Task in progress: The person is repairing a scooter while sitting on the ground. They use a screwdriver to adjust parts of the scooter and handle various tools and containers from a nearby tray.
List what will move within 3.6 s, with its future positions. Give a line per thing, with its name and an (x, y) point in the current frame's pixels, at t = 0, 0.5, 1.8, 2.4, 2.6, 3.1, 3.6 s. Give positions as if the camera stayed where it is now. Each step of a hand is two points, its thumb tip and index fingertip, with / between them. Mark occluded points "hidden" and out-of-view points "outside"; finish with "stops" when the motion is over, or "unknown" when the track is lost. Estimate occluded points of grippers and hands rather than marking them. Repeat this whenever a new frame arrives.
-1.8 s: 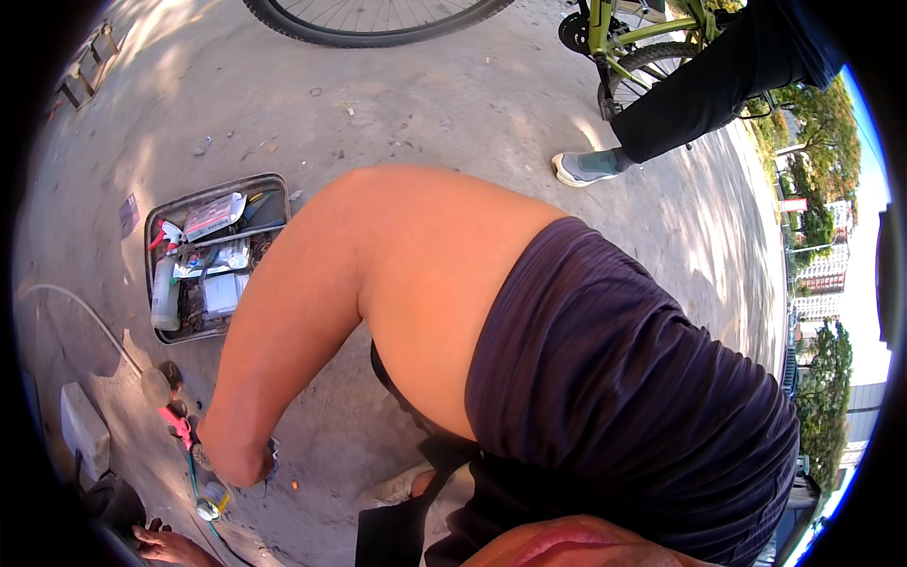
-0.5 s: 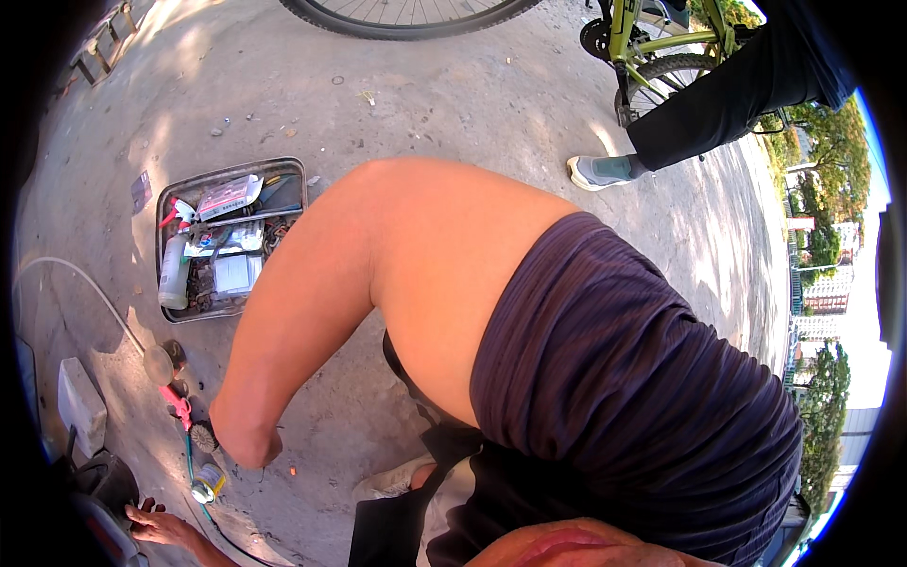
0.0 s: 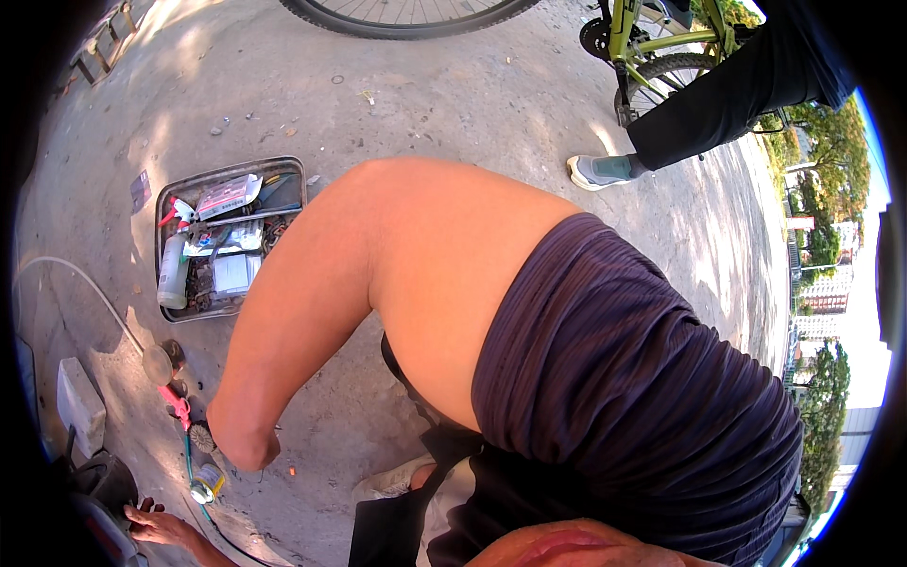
blue-handled screwdriver with long thin shaft: hidden (265, 469) hidden (258, 401) (278, 291) stops
blue-handled tire repair awl: hidden hidden hidden (252, 287) (210, 319) (209, 275) (235, 260)
black scooter wheel: (105, 485) (104, 481) (103, 483) (113, 475) (129, 494) (130, 468) (105, 415)
left hand: (122, 498)/(137, 513) (122, 497)/(135, 510) (121, 498)/(135, 510) (117, 506)/(121, 506) (128, 535)/(135, 527) (124, 522)/(119, 521) (109, 496)/(114, 502)
right hand: (265, 429)/(262, 414) (265, 432)/(263, 422) (267, 426)/(264, 419) (262, 387)/(258, 386) (216, 319)/(207, 313) (210, 284)/(194, 276) (218, 261)/(207, 250)

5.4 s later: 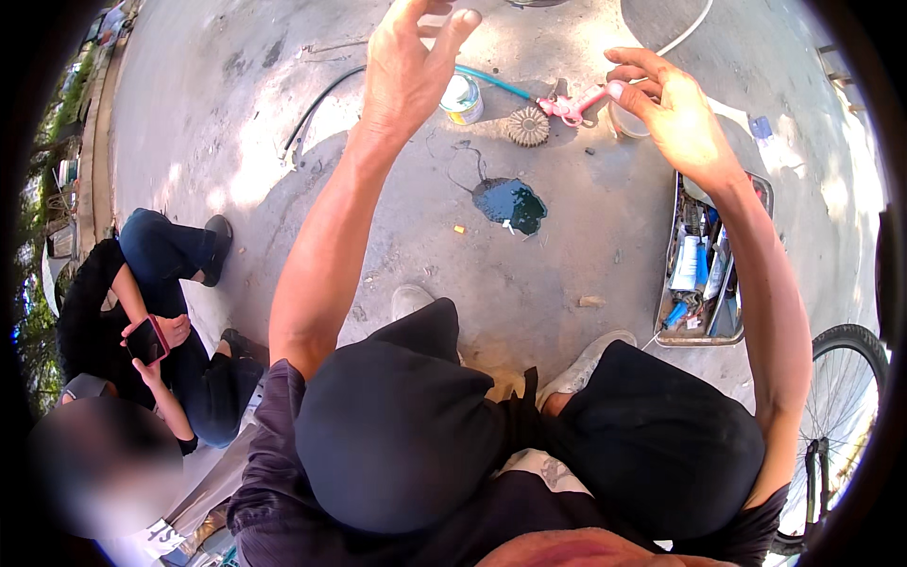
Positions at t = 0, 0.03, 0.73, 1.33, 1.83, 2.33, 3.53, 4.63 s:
pink tire inflator with gauge and hose: (567, 109) (567, 109) (561, 110) (560, 102) (406, 73) (469, 81) (497, 73) (500, 83)
left hand: (484, 29)/outside (486, 50)/(440, 8) (415, 157)/(371, 125) (272, 114)/(264, 115) (334, 11)/outside (477, 4)/outside outside outside
right hand: (615, 88)/(613, 60) (614, 87)/(612, 59) (531, 108)/(527, 90) (573, 36)/(582, 15) (543, 31)/outside (582, 31)/outside (566, 27)/outside (541, 16)/outside

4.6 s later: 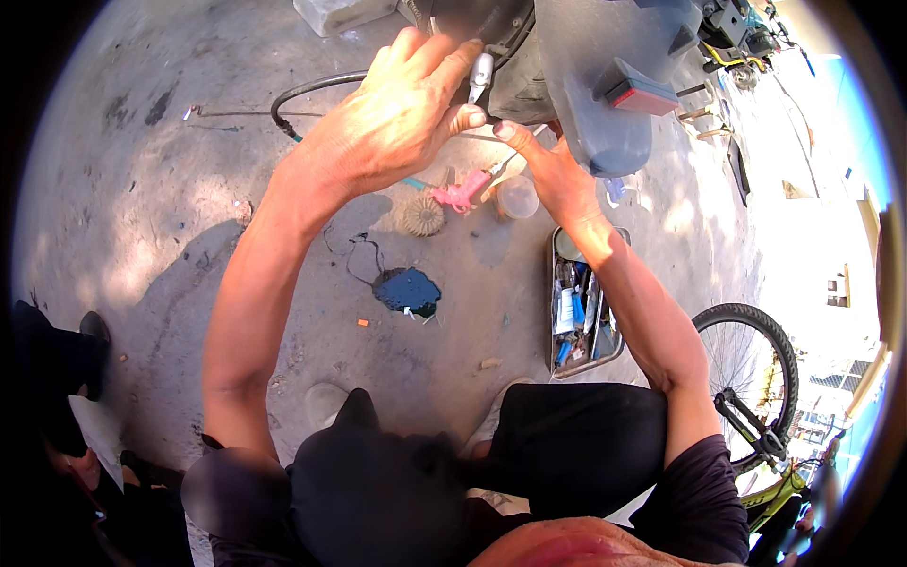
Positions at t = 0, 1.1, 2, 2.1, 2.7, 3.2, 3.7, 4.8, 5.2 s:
pink tire inflator with gauge and hose: (458, 194) (435, 192) (538, 207) (543, 207) (524, 230) (528, 242) (531, 246) (551, 280) (539, 268)
black scooter wheel: (513, 68) hidden (469, 69) (472, 67) (473, 64) (478, 68) (501, 78) (469, 70) hidden
left hand: (478, 112)/(477, 44) (376, 62)/(404, 16) (463, 95)/(438, 37) (457, 82)/(441, 30) (471, 6)/outside (451, 29)/outside (503, 48)/outside (496, 42)/(451, 11) (469, 106)/(450, 41)
right hand: (495, 130)/(515, 99) (452, 187)/(439, 169) (525, 192)/(528, 183) (527, 194)/(530, 185) (538, 217)/(545, 207) (543, 231)/(552, 221) (546, 232)/(554, 224) (555, 254)/(561, 247) (558, 254)/(564, 249)

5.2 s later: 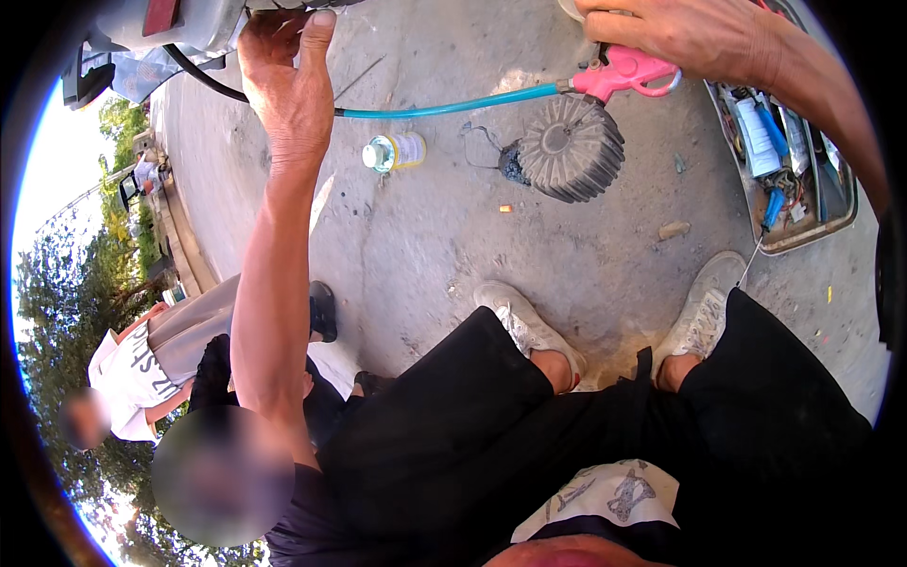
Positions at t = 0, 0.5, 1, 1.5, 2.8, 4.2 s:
blue-handled tire repair awl: (774, 132) (774, 132) (774, 132) (774, 132) (743, 110) (468, 36)
pink tire inflator with gauge and hose: (621, 75) (612, 85) (602, 69) (632, 69) (565, 74) (565, 74)
left hand: (325, 13)/(279, 3) (461, 119)/(448, 91) (465, 86)/(476, 64) (572, 79)/(602, 81) outside outside
right hand: (636, 42)/(635, 31) (644, 68)/(610, 57) (664, 74)/(651, 62) (779, 247)/(780, 243) (727, 97)/(728, 76) (433, 28)/(432, 9)

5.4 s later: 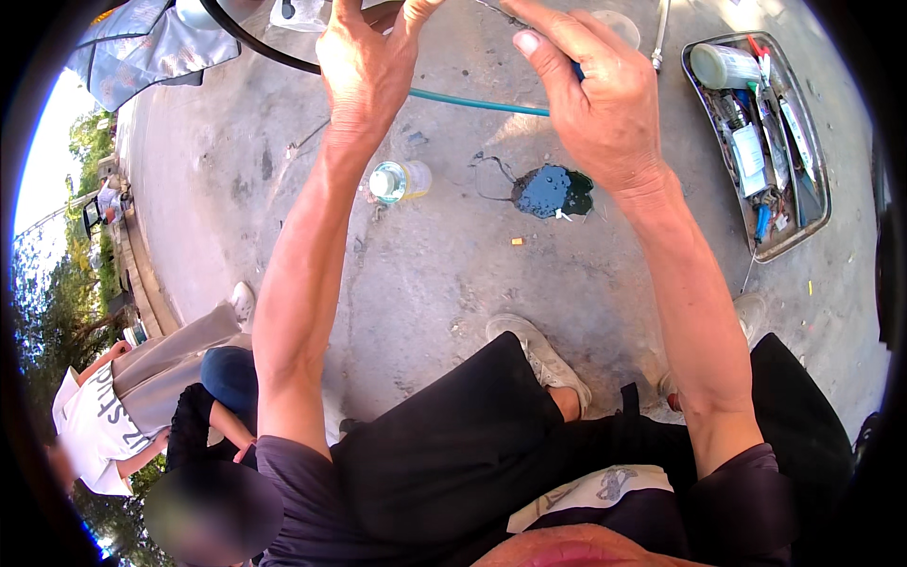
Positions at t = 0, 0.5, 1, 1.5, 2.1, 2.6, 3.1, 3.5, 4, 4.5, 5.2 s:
blue-handled tire repair awl: (570, 62) (581, 85) (545, 78) (550, 77) (547, 79) (533, 70) (518, 62) outside (509, 42) (467, 38) (467, 38)
pink tire inflator with gauge and hose: (641, 109) (641, 109) (641, 109) (641, 109) (641, 109) (641, 109) (641, 109) (641, 109) (579, 133) (555, 136) (581, 133)
left hand: outside outside outside outside outside outside outside outside (369, 32)/(329, 11) outside outside
right hand: (547, 28)/outside (545, 58)/(538, 24) (506, 58)/(498, 29) (509, 56)/(500, 27) (508, 59)/(499, 24) (478, 43)/(470, 8) (478, 44)/(471, 10) (441, 7)/outside (465, 5)/outside outside (436, 1)/outside

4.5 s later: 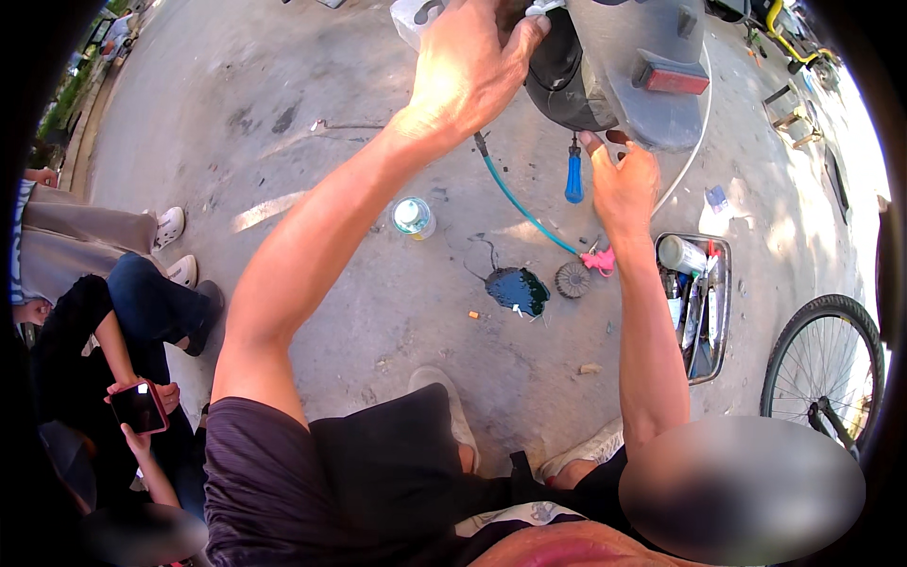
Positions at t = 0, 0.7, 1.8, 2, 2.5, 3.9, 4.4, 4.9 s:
pink tire inflator with gauge and hose: (598, 261) (599, 264) (628, 264) (618, 267) (615, 262) stops
black scooter wheel: (567, 78) (577, 95) (572, 98) (570, 98) (562, 91) (525, 76) hidden hidden
left hand: (536, 16)/(511, 9) (560, 37)/(524, 33) (435, 45)/(426, 51) (414, 45)/(408, 53) (410, 44)/(403, 50) (456, 84)/(448, 57) (559, 135)/(540, 81) (566, 99)/(543, 75)
right hand: (585, 131)/(613, 140) (565, 128)/(596, 132) (551, 130)/(608, 99) (547, 136)/(606, 107) (537, 137)/(600, 101) (546, 150)/(607, 111) (586, 160)/(611, 141) (577, 160)/(594, 143)

